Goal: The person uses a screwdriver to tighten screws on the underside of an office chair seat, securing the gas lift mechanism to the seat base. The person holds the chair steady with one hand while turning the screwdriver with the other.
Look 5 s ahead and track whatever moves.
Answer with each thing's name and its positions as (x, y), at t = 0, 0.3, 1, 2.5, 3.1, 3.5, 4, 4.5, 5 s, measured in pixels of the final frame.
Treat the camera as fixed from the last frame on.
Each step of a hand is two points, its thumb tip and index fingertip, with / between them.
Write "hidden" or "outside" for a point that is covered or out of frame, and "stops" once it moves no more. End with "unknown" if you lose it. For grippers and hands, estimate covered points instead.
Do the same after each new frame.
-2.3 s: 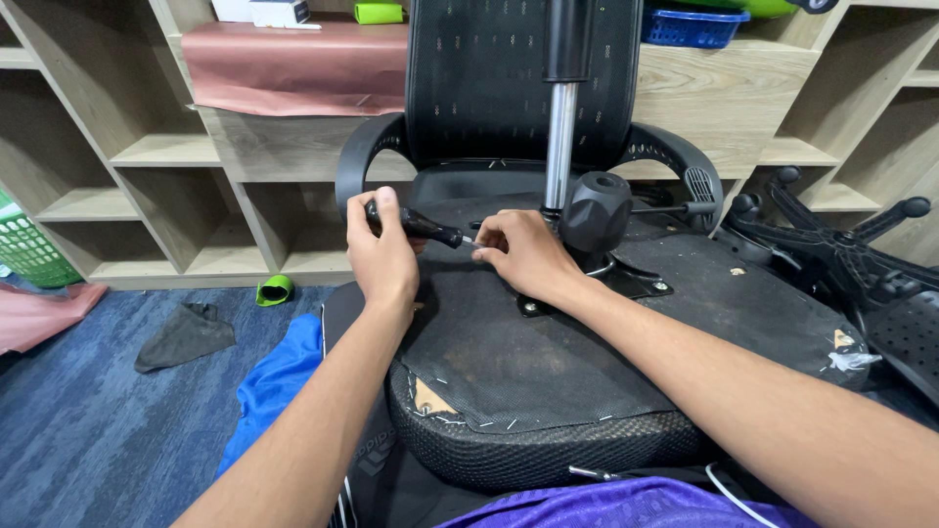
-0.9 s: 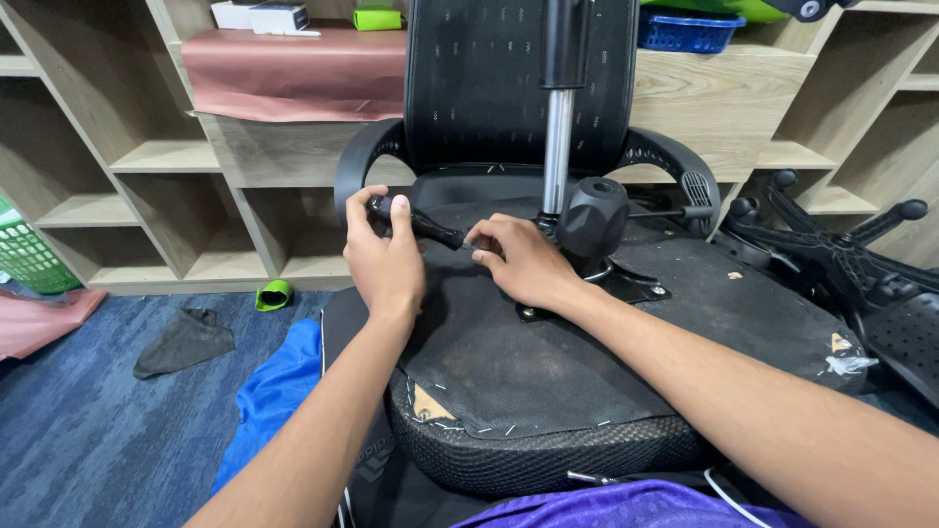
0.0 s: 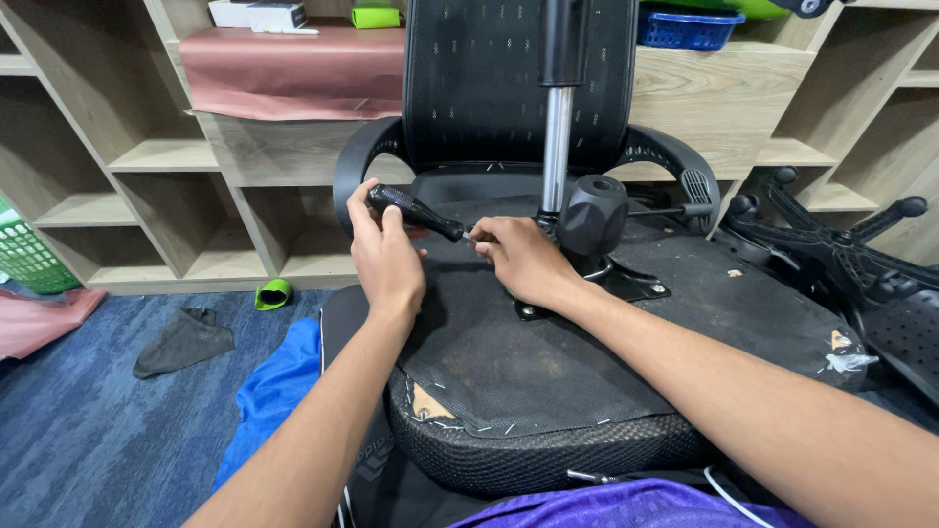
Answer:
left hand: (390, 210)/(377, 181) (401, 195)/(384, 183) (413, 199)/(398, 161) (403, 204)/(377, 156) (407, 185)/(396, 167) (397, 196)/(390, 160) (416, 184)/(397, 186) (405, 195)/(396, 162) (396, 197)/(397, 182)

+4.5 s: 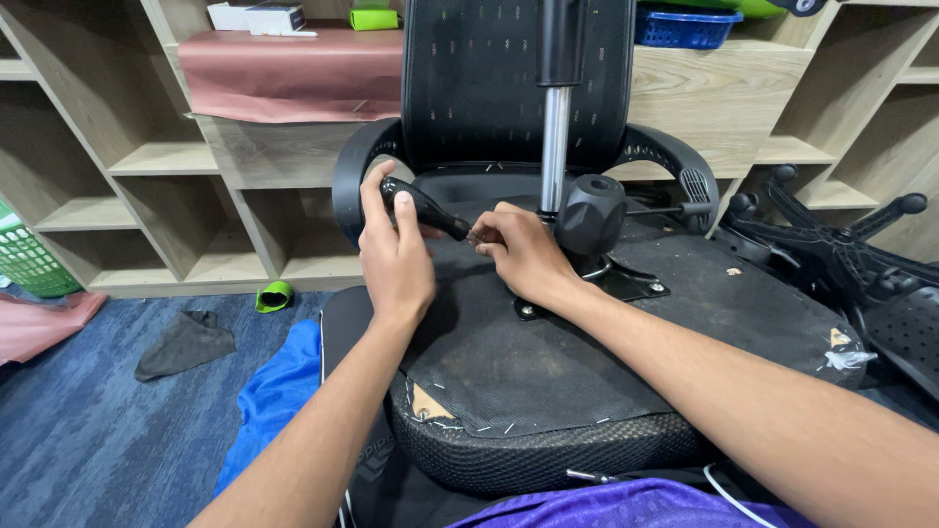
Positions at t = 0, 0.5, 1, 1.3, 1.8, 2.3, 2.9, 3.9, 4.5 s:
left hand: (401, 195)/(392, 162) (392, 198)/(392, 182) (402, 188)/(399, 187) (401, 202)/(376, 161) (391, 190)/(387, 158) (397, 183)/(399, 178) (389, 196)/(395, 170) (396, 198)/(391, 161) (399, 200)/(389, 155)

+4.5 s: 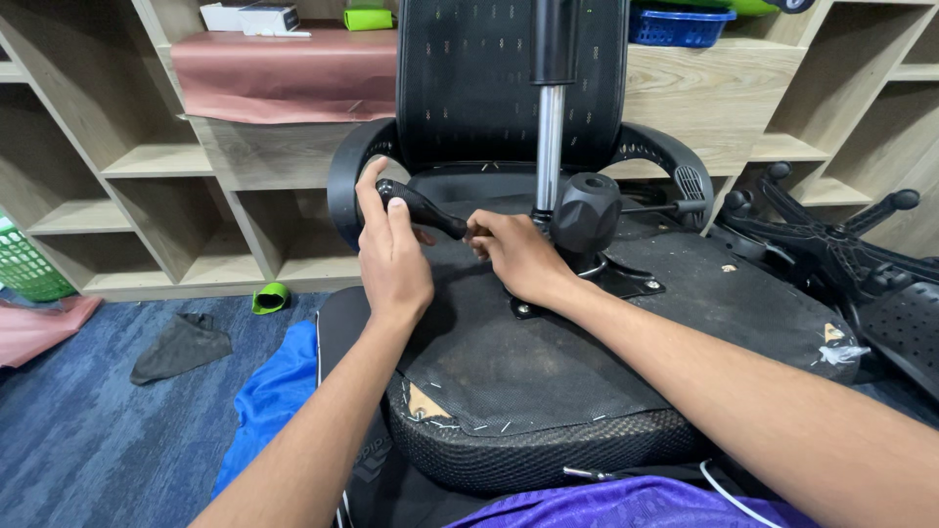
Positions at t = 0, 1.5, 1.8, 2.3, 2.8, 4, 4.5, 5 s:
left hand: (393, 201)/(382, 156) (389, 192)/(387, 162) (409, 182)/(387, 187) (385, 210)/(381, 168) (417, 192)/(383, 200) (392, 194)/(383, 166) stops
right hand: (481, 239)/(475, 240) (477, 234)/(470, 219) (468, 252)/(475, 247) (474, 239)/(469, 239) (473, 242)/(471, 234) (476, 245)/(474, 238) (474, 240)/(473, 227) (478, 241)/(475, 239)

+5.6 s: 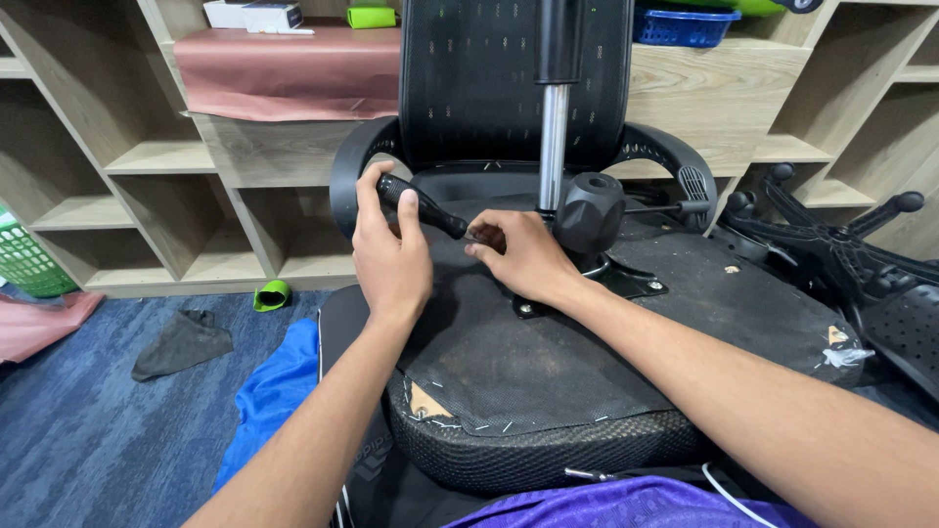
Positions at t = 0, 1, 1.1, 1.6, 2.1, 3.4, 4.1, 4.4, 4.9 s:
left hand: (406, 189)/(387, 156) (390, 208)/(372, 171) (390, 190)/(352, 151) (402, 199)/(374, 155) (415, 198)/(379, 161) (412, 202)/(365, 168) (405, 199)/(363, 171) (414, 203)/(381, 192) (389, 204)/(383, 197)
right hand: (472, 250)/(472, 238) (472, 249)/(472, 239) (473, 248)/(477, 240) (483, 232)/(470, 225) (484, 230)/(479, 230) (481, 238)/(479, 240) (482, 209)/(490, 180) (473, 249)/(470, 234) (474, 257)/(469, 239)

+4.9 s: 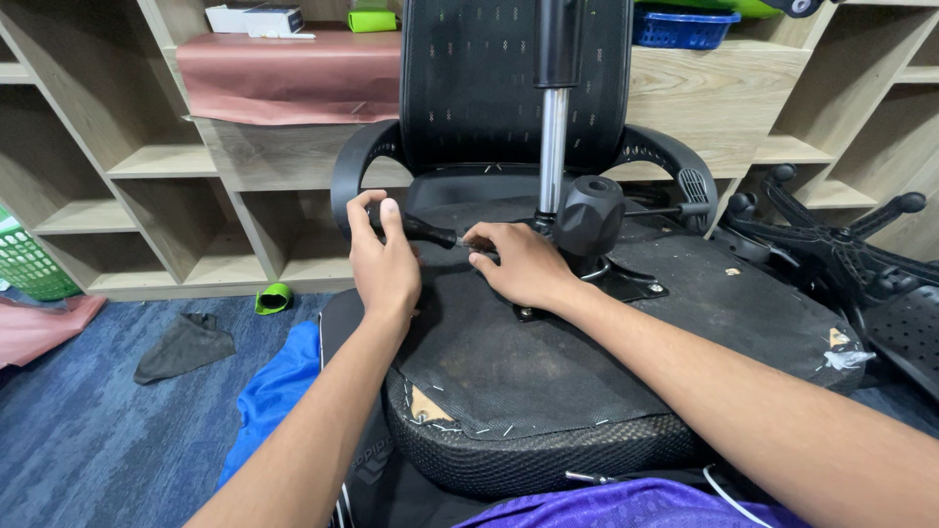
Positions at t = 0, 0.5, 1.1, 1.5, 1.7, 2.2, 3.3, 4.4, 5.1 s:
right hand: (474, 259)/(469, 240) (473, 256)/(476, 234) (471, 266)/(471, 259) (469, 265)/(472, 256) (470, 267)/(473, 261) stops

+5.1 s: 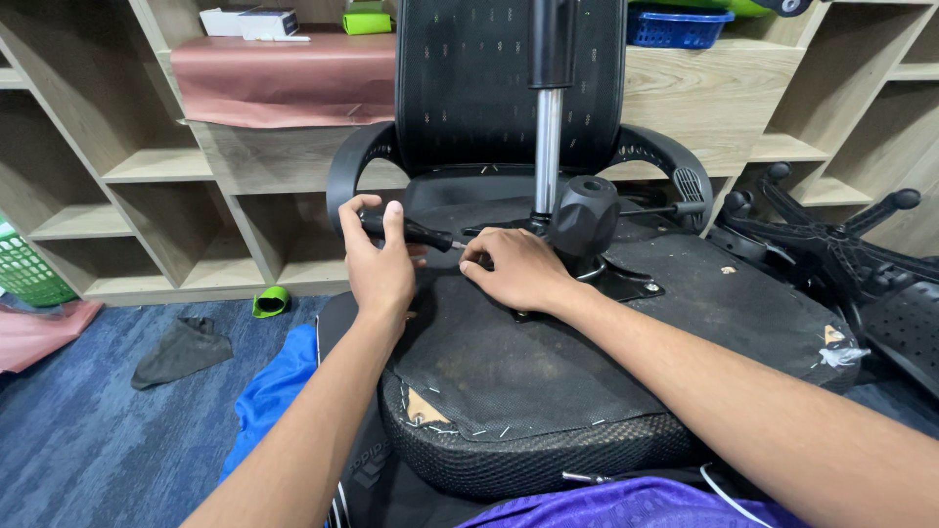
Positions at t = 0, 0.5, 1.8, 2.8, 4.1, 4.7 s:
left hand: (393, 205)/(380, 203) (386, 215)/(371, 191) (362, 201)/(370, 191) (392, 202)/(376, 199) (380, 210)/(375, 197) (380, 207)/(374, 190)

